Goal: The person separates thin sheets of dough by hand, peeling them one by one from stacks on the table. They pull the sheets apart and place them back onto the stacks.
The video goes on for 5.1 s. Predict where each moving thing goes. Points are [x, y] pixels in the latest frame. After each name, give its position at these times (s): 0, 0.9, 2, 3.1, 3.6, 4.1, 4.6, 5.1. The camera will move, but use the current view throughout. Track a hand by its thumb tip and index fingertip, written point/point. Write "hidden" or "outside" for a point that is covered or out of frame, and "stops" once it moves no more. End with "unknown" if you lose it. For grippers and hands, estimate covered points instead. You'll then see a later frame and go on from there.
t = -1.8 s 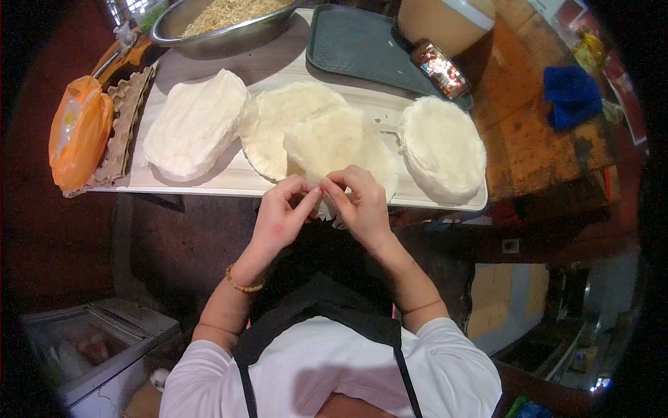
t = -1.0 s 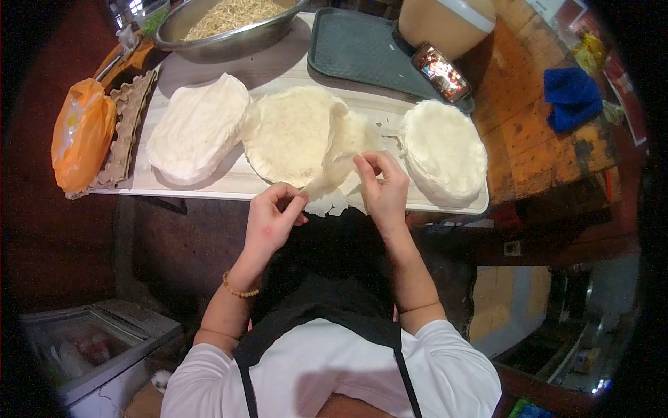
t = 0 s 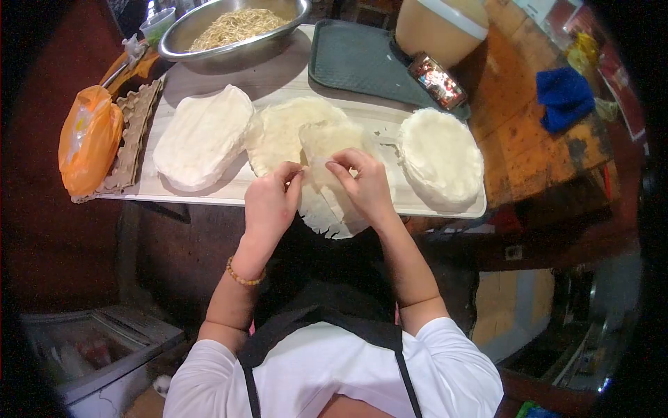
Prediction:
thin translucent dough sheet: [334, 180] [336, 177] [335, 176] [329, 191] [328, 198] [329, 178] [306, 203] [316, 190]
thin translucent dough sheet: [330, 182] [330, 179] [329, 179] [322, 193] [318, 198] [313, 182] [302, 203] [311, 190]
left hand: [301, 171]/[295, 168] [304, 160]/[299, 152] [302, 162]/[292, 160] [298, 172]/[293, 170] [294, 161]/[286, 173] [265, 147]/[263, 160] [286, 169]/[282, 157] [314, 165]/[305, 141]
right hand: [328, 163]/[334, 159] [317, 162]/[323, 158] [318, 166]/[322, 165] [333, 153]/[339, 131] [325, 150]/[328, 151] [370, 125]/[364, 131] [292, 176]/[296, 153] [315, 172]/[313, 160]

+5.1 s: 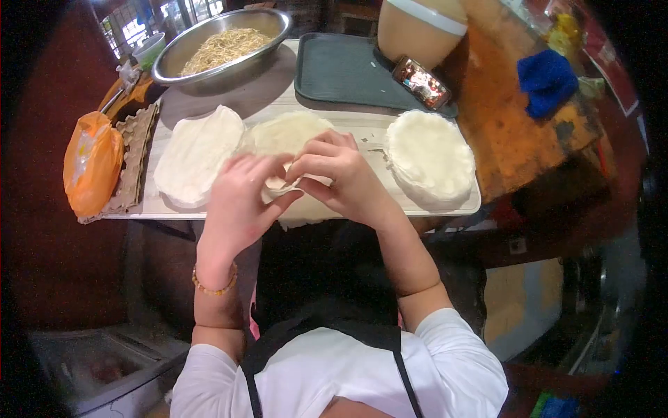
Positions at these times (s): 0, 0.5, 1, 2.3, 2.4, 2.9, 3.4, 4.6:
thin translucent dough sheet: [300, 199] [310, 185] [310, 186] [322, 215] [325, 211] [339, 179] [328, 204] [338, 209]
thin translucent dough sheet: [295, 199] [304, 185] [304, 186] [315, 215] [316, 211] [311, 183] [312, 212] [314, 213]
left hand: [296, 175]/[286, 154] [289, 172]/[280, 165] [290, 170]/[281, 164] [304, 198]/[295, 197] [299, 195]/[289, 196] [273, 170]/[268, 176] [298, 201]/[295, 206] [301, 194]/[296, 196]
right hand: [300, 182]/[296, 171] [325, 174]/[340, 140] [322, 165]/[350, 142] [331, 191]/[336, 182] [339, 184]/[339, 178] [378, 157]/[380, 154] [346, 169]/[344, 154] [354, 178]/[356, 185]

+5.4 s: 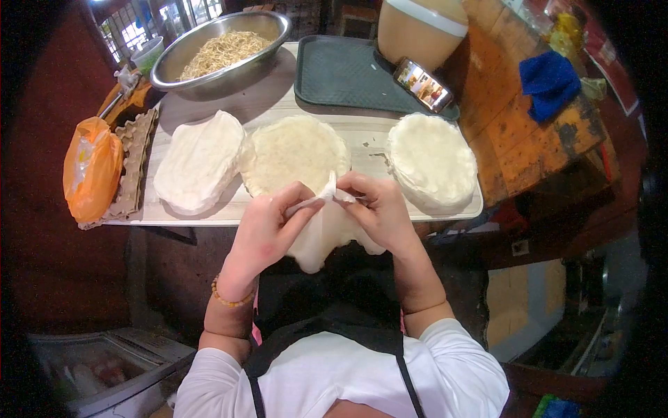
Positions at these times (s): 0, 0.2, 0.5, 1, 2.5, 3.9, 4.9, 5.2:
thin translucent dough sheet: [336, 225] [336, 215] [339, 198] [334, 219] [330, 211] [321, 206] [371, 202] [377, 201]
thin translucent dough sheet: [318, 227] [314, 219] [313, 203] [311, 217] [291, 194] [305, 202] [298, 196] [302, 190]
left hand: [316, 205]/[306, 202] [301, 191]/[296, 192] [279, 176]/[280, 177] [297, 194]/[297, 187] [280, 174]/[280, 165] [293, 189]/[283, 188] [260, 159]/[263, 168] [262, 156]/[264, 165]
right hand: [335, 193]/[334, 185] [351, 183]/[347, 174] [368, 173]/[365, 165] [332, 183]/[338, 176] [325, 176]/[341, 167] [327, 179]/[331, 181] [377, 160]/[378, 169] [386, 156]/[388, 166]

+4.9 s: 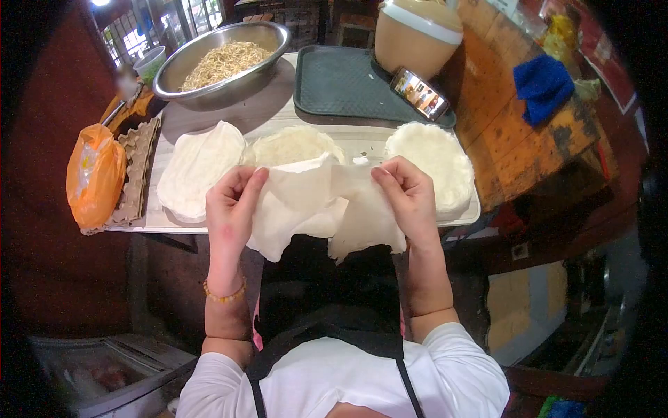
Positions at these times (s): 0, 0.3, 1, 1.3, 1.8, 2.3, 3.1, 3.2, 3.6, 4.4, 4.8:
thin translucent dough sheet: [368, 209] [374, 208] [409, 193] [432, 182] [437, 166] [429, 164] [431, 160] [432, 160] [431, 160] [424, 163] [434, 163]
thin translucent dough sheet: [297, 204] [301, 199] [306, 188] stops
left hand: [261, 169]/[264, 177] [263, 166]/[265, 174] [263, 149]/[266, 158] [268, 153]/[268, 162] [265, 159]/[267, 168] stops
right hand: [374, 168]/[375, 178] [382, 165]/[384, 174] [419, 141]/[423, 153] [425, 122]/[432, 132] [454, 123]/[457, 132] [455, 148]/[457, 135] [423, 189]/[425, 177] [423, 191]/[424, 178] [434, 196]/[432, 188] [412, 135]/[409, 124] [430, 196]/[427, 170]

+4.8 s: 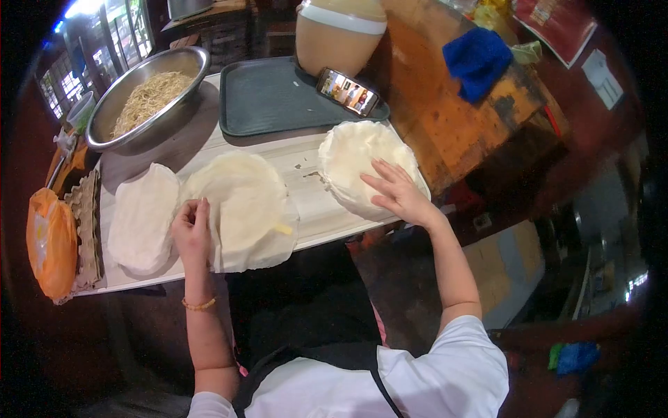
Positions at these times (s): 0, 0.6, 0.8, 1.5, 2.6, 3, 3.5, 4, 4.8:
thin translucent dough sheet: [247, 217] [246, 218] [246, 217] [245, 216] [370, 166] [367, 164] stops
stack of round yellowish dough sheets: [236, 201] [236, 201] [236, 201] [236, 201] [236, 201] [236, 201] [236, 201] [233, 218] [258, 231]
left hand: [203, 197]/[207, 206] [204, 197]/[207, 207] [204, 197]/[208, 207] [207, 187]/[211, 190] [206, 196]/[209, 192] [206, 198]/[209, 194] [196, 199]/[201, 198] [201, 272]/[220, 272] [265, 281]/[263, 265]
right hand: [373, 196]/[365, 170] [393, 176]/[399, 154] [381, 159]/[392, 137] [319, 182]/[327, 131] [398, 141]/[395, 128] [394, 135]/[392, 118] [286, 221]/[276, 206] [278, 239]/[267, 236] [280, 279]/[274, 270]

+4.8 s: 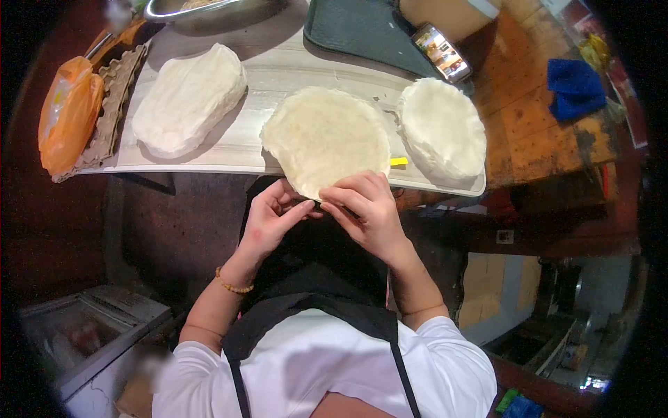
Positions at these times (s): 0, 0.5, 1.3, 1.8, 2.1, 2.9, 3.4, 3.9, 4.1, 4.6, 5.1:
stack of round yellowish dough sheets: [327, 141] [326, 140] [322, 141] [326, 141] [325, 141] [325, 142] [322, 148] [320, 136] [320, 134] [321, 138] [320, 127]
thin translucent dough sheet: hidden hidden hidden hidden [325, 137] [324, 136] [319, 124] [319, 123] [318, 123] [317, 116] [319, 115]
left hand: [308, 201]/[311, 183] [309, 201]/[310, 180] [278, 186]/[287, 171] [296, 187]/[299, 172] [310, 191]/[305, 172] [314, 191]/[304, 169] [312, 188]/[303, 167] [300, 187]/[296, 170] [295, 185]/[288, 166] [296, 185]/[292, 165] [304, 187]/[298, 167]
right hand: [329, 204]/[328, 191] [324, 199]/[326, 190] [345, 204]/[328, 189] [332, 196]/[332, 188] [332, 184]/[333, 179] [337, 178]/[333, 169] [346, 139]/[348, 134] [322, 164]/[329, 153] [310, 175]/[317, 159] [330, 132]/[333, 131] [307, 150]/[311, 145]

